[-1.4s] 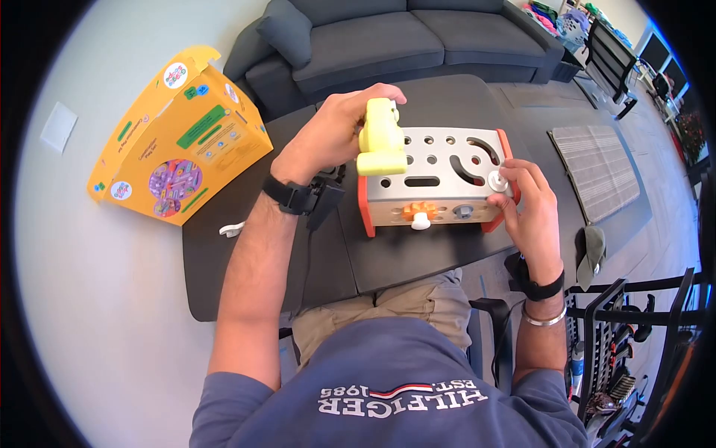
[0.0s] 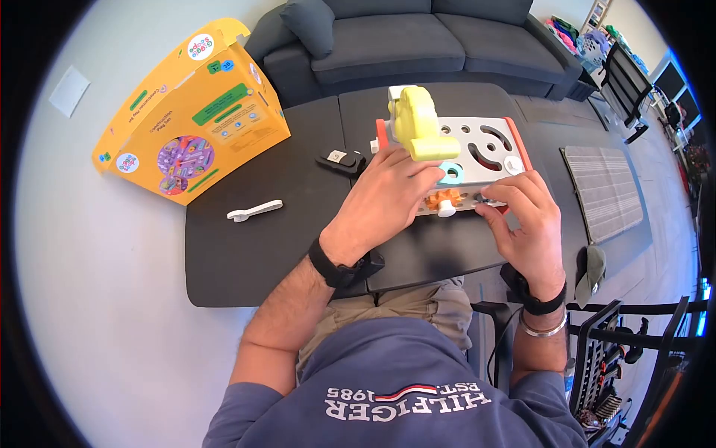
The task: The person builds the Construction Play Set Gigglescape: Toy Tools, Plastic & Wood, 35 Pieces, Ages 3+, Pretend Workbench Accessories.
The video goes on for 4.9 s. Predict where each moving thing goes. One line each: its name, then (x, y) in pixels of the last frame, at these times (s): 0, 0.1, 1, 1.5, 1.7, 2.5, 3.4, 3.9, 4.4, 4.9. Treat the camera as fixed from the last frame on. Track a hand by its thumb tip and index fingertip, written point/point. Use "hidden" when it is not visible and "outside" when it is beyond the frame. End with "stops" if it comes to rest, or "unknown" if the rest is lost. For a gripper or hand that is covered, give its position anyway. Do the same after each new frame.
wooden toy workbench with red ends: (464, 166) (464, 166) (464, 166) (464, 166) (464, 166) (462, 144) (436, 158) (384, 181) (381, 181) (419, 165)
gray toy wrench: (255, 209) (255, 209) (313, 228) (435, 248) (455, 237) (470, 224) (470, 224) (470, 224) (443, 245) (448, 217)
teal three-hole strip: (444, 171) (448, 171) (431, 161) (431, 161) (431, 161) (435, 121) (409, 148) (348, 190) (349, 191) (400, 168)
left hand: (418, 187)/(435, 170) (421, 183)/(440, 169) (308, 231)/(309, 221) (413, 247)/(401, 244) (399, 212)/(376, 179) (415, 157)/(405, 118) (373, 197)/(364, 154) (317, 240)/(300, 200) (326, 238)/(305, 204) (355, 212)/(341, 170)
right hand: (483, 204)/(489, 193) (484, 207)/(491, 194) (383, 275)/(383, 237) (445, 266)/(449, 257) (462, 253)/(470, 251) (502, 158)/(516, 130) (497, 184)/(501, 147) (455, 219)/(457, 176) (461, 257)/(465, 241) (449, 233)/(452, 227)

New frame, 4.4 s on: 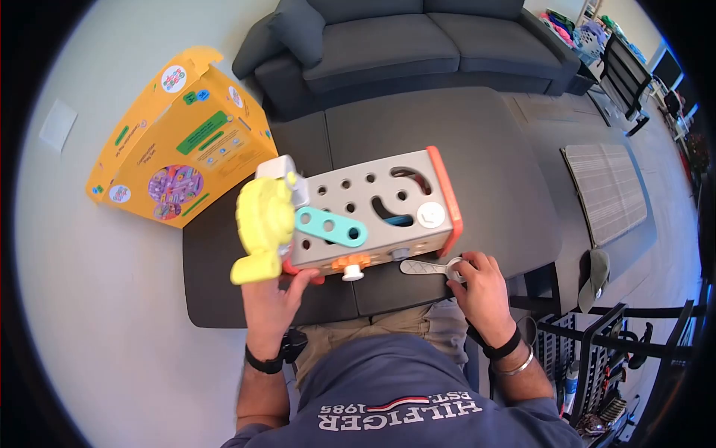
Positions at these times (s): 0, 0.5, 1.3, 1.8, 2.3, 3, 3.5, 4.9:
wooden toy workbench with red ends: (364, 213) (406, 193) (404, 193) (404, 193) (404, 193) (404, 193) (404, 193) hidden
gray toy wrench: (434, 269) (440, 239) (438, 246) (438, 246) (438, 243) (432, 275) (432, 275) hidden
teal three-hole strip: (330, 226) (380, 204) (370, 196) (370, 196) (370, 196) (370, 196) (370, 196) hidden
small white toy nut: hidden (310, 193) (323, 265) (393, 248) (392, 246) (392, 246) (392, 246) hidden
black lens cover with white label: (291, 194) (291, 194) (291, 194) (291, 194) (291, 194) (291, 194) (291, 194) outside
left hand: (312, 271)/(289, 238) (339, 245)/(321, 204) (321, 263)/(321, 258) (391, 260)/(392, 245) (377, 304)/(379, 289) (355, 382)/(350, 375) (312, 344)/(304, 337) outside/(128, 446)
right hand: (453, 281)/(457, 265) (441, 256)/(444, 250) (466, 211)/(487, 183) (467, 237)/(479, 228) (436, 248)/(450, 249) (385, 348)/(401, 343) (388, 355)/(399, 346) (384, 347)/(392, 342)

